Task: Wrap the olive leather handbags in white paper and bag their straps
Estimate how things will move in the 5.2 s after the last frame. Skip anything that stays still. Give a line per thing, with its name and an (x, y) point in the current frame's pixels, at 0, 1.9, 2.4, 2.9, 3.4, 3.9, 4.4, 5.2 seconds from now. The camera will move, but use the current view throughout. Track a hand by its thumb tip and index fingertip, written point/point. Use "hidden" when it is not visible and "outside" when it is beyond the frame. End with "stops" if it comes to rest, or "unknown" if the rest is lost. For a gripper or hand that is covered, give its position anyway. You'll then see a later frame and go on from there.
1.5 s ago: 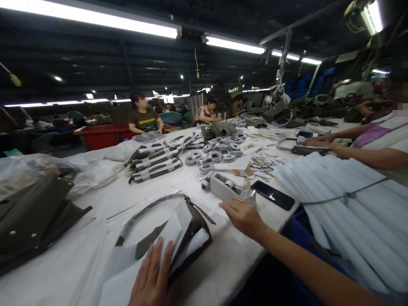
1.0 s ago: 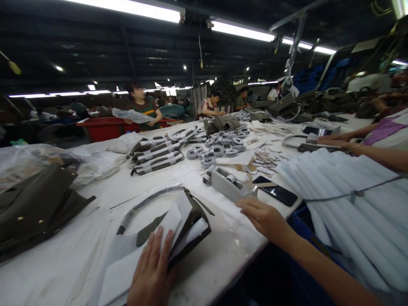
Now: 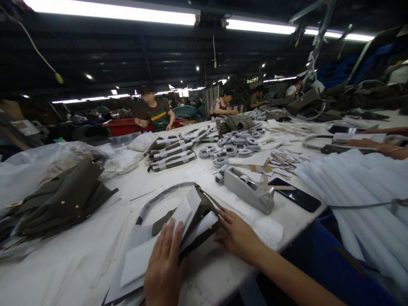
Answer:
olive handbag with white paper and foam padding: (173, 234) hidden hidden (177, 238) (178, 246) hidden hidden (179, 244)
translucent white paper strip: (219, 220) hidden hidden hidden hidden hidden (188, 194) (198, 183)

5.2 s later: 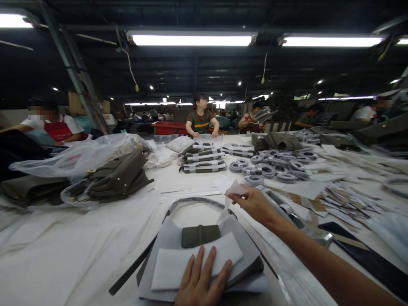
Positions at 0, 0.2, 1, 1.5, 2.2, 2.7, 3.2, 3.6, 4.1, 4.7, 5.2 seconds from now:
translucent white paper strip: (231, 196) (231, 198) (238, 244) (251, 271) (247, 295) (253, 300) (255, 296) (258, 305) (252, 297) outside outside
left hand: (217, 278)/(229, 262) (217, 277)/(229, 262) (218, 278)/(229, 261) (214, 278)/(229, 260) (218, 280)/(226, 259) (231, 293)/(244, 272) (233, 290)/(243, 275) (232, 293)/(243, 275) (220, 295)/(238, 265) (237, 284)/(240, 260) (239, 287)/(238, 258)
right hand: (228, 195)/(228, 197) (228, 200)/(226, 201) (239, 229)/(223, 223) (256, 250)/(231, 248) (256, 284)/(237, 272) (264, 278)/(245, 271) (219, 233)/(217, 233) (225, 232)/(223, 235) (250, 279)/(241, 254) outside/(259, 269) outside

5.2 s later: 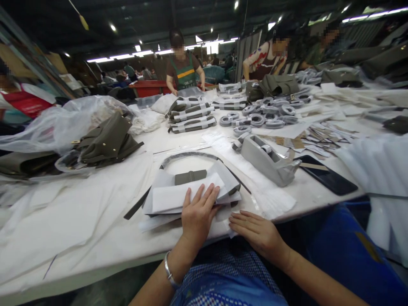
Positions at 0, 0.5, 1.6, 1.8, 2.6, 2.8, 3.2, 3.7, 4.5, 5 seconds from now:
translucent white paper strip: (229, 218) (230, 230) (221, 189) (222, 191) (223, 187) (223, 188) (223, 188) (222, 188) stops
piece of clear tape: hidden hidden hidden hidden (281, 146) (278, 149) (300, 159) (294, 179) (217, 188) (220, 189)
left hand: (219, 204)/(219, 187) (219, 202)/(219, 188) (215, 211)/(222, 196) (223, 212)/(226, 195) (219, 206)/(222, 193) stops
right hand: (240, 231)/(229, 226) (244, 255)/(235, 251) (218, 185)/(219, 185) (217, 185)/(219, 184) (273, 146)/(281, 155) (272, 145)/(279, 152) (307, 155)/(304, 163) (295, 177)/(294, 180) (222, 189)/(221, 191) (220, 187)/(218, 182)

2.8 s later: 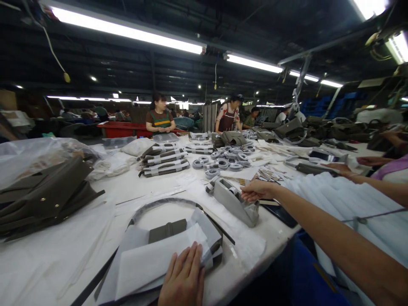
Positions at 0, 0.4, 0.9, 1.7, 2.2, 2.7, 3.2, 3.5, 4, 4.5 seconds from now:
olive handbag with white paper and foam padding: (164, 257) (165, 257) (164, 255) (165, 253) (164, 253) (165, 254) (164, 254) (166, 254) (165, 252) (171, 248)
piece of clear tape: (241, 191) (258, 200) (258, 218) (195, 242) (197, 241) hidden hidden hidden hidden hidden
left hand: (197, 267)/(201, 247) (196, 268)/(200, 248) (198, 268)/(202, 247) (198, 266)/(200, 246) (198, 270)/(201, 249) (197, 271)/(201, 250) (197, 271)/(202, 250) (196, 272)/(202, 250) (137, 291)/(153, 260) (127, 284)/(146, 261)
right hand: (236, 188)/(243, 194) (260, 197)/(261, 203) (258, 217)/(259, 219) (200, 242)/(199, 244) (197, 240)/(195, 233) (189, 228)/(191, 218) (191, 237)/(182, 220) (184, 222)/(181, 219) (203, 266)/(184, 247) (187, 301)/(183, 292)

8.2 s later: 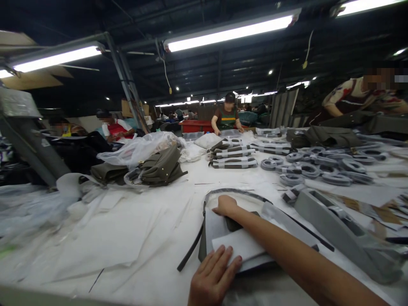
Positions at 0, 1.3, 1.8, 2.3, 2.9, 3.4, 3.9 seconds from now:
translucent white paper strip: hidden hidden (279, 244) (280, 243) (276, 229) (279, 239) (285, 244)
translucent white paper strip: hidden (215, 199) (215, 240) (221, 261) (224, 263) (228, 276) (229, 288)
left hand: (228, 270)/(241, 258) (226, 273)/(237, 262) (226, 271)/(232, 258) (217, 271)/(222, 251) (214, 274)/(228, 256) (214, 273)/(229, 257) (210, 278)/(228, 255)

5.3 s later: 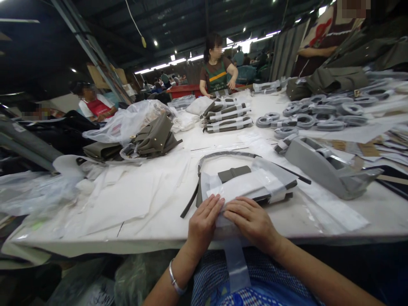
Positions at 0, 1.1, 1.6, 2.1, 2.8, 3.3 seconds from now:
olive handbag with white paper and foam padding: (241, 187) (236, 185) (231, 185) (230, 184) (233, 186) (235, 187)
translucent white paper strip: (271, 183) (264, 181) (255, 175) (257, 177) (259, 178) (261, 179)
translucent white paper strip: (224, 220) (216, 202) (215, 203) (213, 186) (203, 152) (218, 202)
left hand: (213, 211)/(224, 200) (216, 212)/(216, 195) (212, 210)/(213, 192) (213, 209)/(213, 193) (213, 208)/(220, 198) (215, 209)/(218, 199)
right hand: (232, 215)/(222, 214) (228, 199)/(211, 196) (232, 207)/(209, 188) (222, 178)/(219, 179) (192, 129)/(198, 131) (226, 205)/(216, 210)

